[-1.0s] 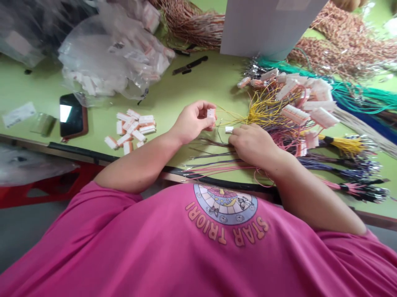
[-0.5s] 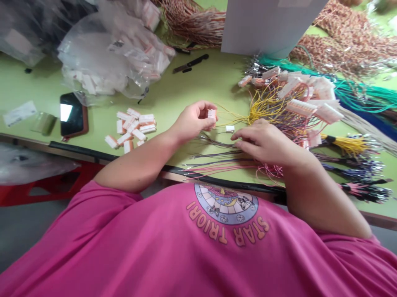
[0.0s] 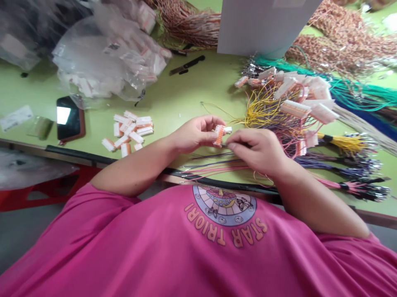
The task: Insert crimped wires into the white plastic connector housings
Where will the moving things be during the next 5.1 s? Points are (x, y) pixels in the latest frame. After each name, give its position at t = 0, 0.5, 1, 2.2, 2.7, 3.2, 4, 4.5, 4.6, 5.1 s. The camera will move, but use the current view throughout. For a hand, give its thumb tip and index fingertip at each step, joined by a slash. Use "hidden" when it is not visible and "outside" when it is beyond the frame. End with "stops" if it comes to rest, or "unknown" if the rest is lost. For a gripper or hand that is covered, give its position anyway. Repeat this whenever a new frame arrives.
white and orange connector housing: (219, 134) (219, 135) (219, 138) (208, 118) (208, 119) (217, 130) (217, 130) (219, 135) (219, 136) (212, 120)
gray crimped wire: (227, 146) (231, 131) (225, 136) (224, 119) (224, 120) hidden hidden hidden hidden hidden
purple crimped wire: hidden hidden hidden hidden (219, 153) (228, 130) (230, 128) (227, 133) (226, 134) (228, 123)
left hand: (225, 139)/(223, 128) (226, 140)/(223, 129) (228, 144)/(225, 132) (212, 123)/(211, 112) (213, 124)/(212, 114) (223, 133)/(220, 122) (224, 137)/(220, 123) (227, 142)/(223, 129) (229, 144)/(224, 131) (218, 127)/(215, 115)
right hand: (231, 142)/(226, 148) (235, 134)/(230, 138) (229, 136)/(227, 141) (230, 146)/(229, 148) (229, 154)/(222, 150) (234, 132)/(229, 136) (235, 131)/(233, 139) (231, 133)/(231, 143) (229, 134)/(229, 144) (235, 145)/(232, 150)

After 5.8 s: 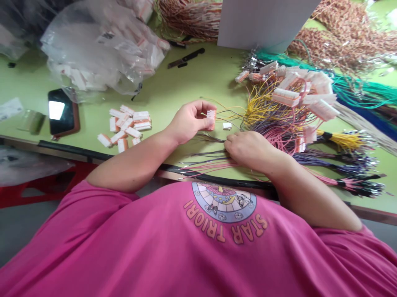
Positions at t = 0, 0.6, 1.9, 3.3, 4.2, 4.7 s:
white and orange connector housing: (211, 116) (213, 123) (217, 131) (215, 124) (217, 125) (312, 80)
dark blue crimped wire: hidden (220, 156) (223, 135) (233, 134) hidden hidden
pink crimped wire: hidden hidden hidden (204, 181) (223, 135) hidden
left hand: (218, 123)/(214, 110) (221, 126)/(217, 114) (227, 136)/(220, 126) (223, 127)/(220, 115) (228, 132)/(219, 118) (224, 149)/(232, 124)
right hand: (232, 147)/(230, 150) (229, 155)/(221, 158) (226, 136)/(226, 144) (216, 177)/(208, 183) (225, 135)/(221, 143) (317, 94)/(315, 99)

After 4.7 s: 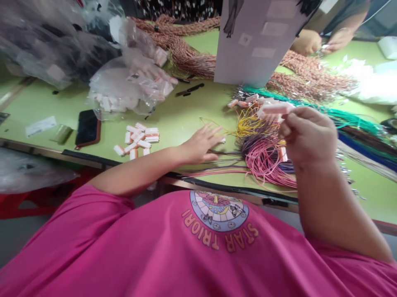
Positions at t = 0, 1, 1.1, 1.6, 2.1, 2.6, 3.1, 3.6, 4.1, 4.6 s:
white and orange connector housing: hidden hidden hidden hidden hidden (185, 122) (193, 119) (209, 128) (211, 129) (212, 135)
white and orange connector housing: hidden hidden hidden hidden hidden (180, 133) (196, 147) stops
yellow crimped wire: hidden hidden hidden (214, 134) (215, 135) (204, 134) (211, 136) (217, 134) stops
right hand: (280, 118)/(280, 121) (226, 122)/(219, 120) (229, 124)/(224, 122) (230, 129)/(226, 127) (230, 129)/(229, 130) (212, 139)/(205, 136) (223, 130)/(220, 130) (221, 135)/(218, 137) stops

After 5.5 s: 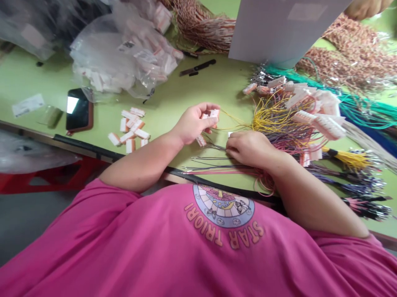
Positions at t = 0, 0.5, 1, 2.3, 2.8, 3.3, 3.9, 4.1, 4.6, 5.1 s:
white and orange connector housing: (213, 116) (214, 118) (223, 133) (223, 134) (222, 138) (215, 120) (216, 124) (217, 126) (221, 130) (222, 131)
gray crimped wire: hidden (228, 151) (231, 141) (230, 132) (230, 135) (232, 124) (233, 126) hidden hidden hidden
purple crimped wire: hidden hidden hidden hidden hidden hidden hidden (221, 169) (224, 150) (231, 135)
left hand: (217, 121)/(219, 110) (218, 124)/(219, 112) (230, 139)/(227, 127) (233, 139)/(227, 131) (234, 143)/(227, 133) (218, 125)/(219, 115) (220, 129)/(221, 118) (221, 131)/(222, 121) (230, 134)/(225, 123) (231, 135)/(226, 123)
right hand: (229, 148)/(231, 151) (244, 159)/(241, 165) (229, 146)/(220, 148) (230, 135)/(229, 137) (231, 137)/(228, 137) (232, 150)/(229, 153) (231, 160)/(230, 158) (235, 174)/(232, 175) (228, 151)/(222, 155) (236, 137)/(231, 141)

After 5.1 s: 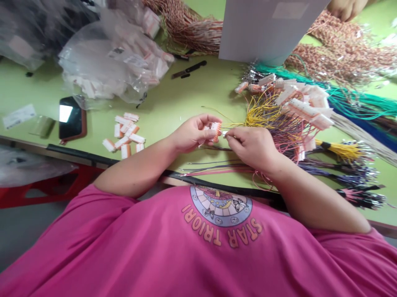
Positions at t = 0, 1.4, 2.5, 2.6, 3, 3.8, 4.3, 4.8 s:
white and orange connector housing: (215, 130) (209, 123) (213, 130) (213, 130) (214, 134) (210, 126) (211, 128) (216, 132)
purple crimped wire: (225, 134) (224, 124) hidden hidden hidden hidden hidden hidden
pink crimped wire: hidden hidden hidden hidden hidden (203, 174) (210, 175) (223, 145)
left hand: (224, 134)/(219, 123) (216, 131)/(215, 120) (220, 134)/(219, 121) (221, 136)/(218, 122) (221, 145)/(217, 129) (216, 133)/(215, 120) (217, 135)/(216, 122) (220, 138)/(220, 125)
right hand: (230, 136)/(226, 140) (219, 146)/(217, 147) (230, 137)/(224, 140) (229, 137)/(225, 141) (224, 140)/(224, 144) (223, 174)/(222, 177) (225, 173)/(224, 175) (226, 149)/(218, 150)

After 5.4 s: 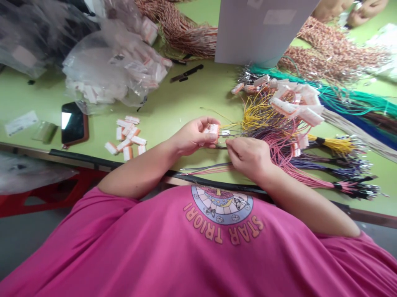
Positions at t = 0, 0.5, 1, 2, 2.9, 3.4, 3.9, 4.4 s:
white and orange connector housing: (213, 132) (216, 134) (228, 126) hidden hidden hidden hidden hidden
white and orange connector housing: (196, 143) (196, 143) (196, 143) (196, 143) (202, 120) (212, 123) (209, 125) (212, 127)
yellow crimped wire: hidden hidden hidden (211, 110) (212, 129) (223, 118) (219, 125) (220, 125)
right hand: (229, 145)/(227, 151) (227, 148)/(226, 154) (229, 140)/(230, 146) (221, 113)/(214, 109) (220, 131)/(217, 132) (226, 120)/(223, 125) (224, 125)/(221, 130) (224, 126)/(221, 131)

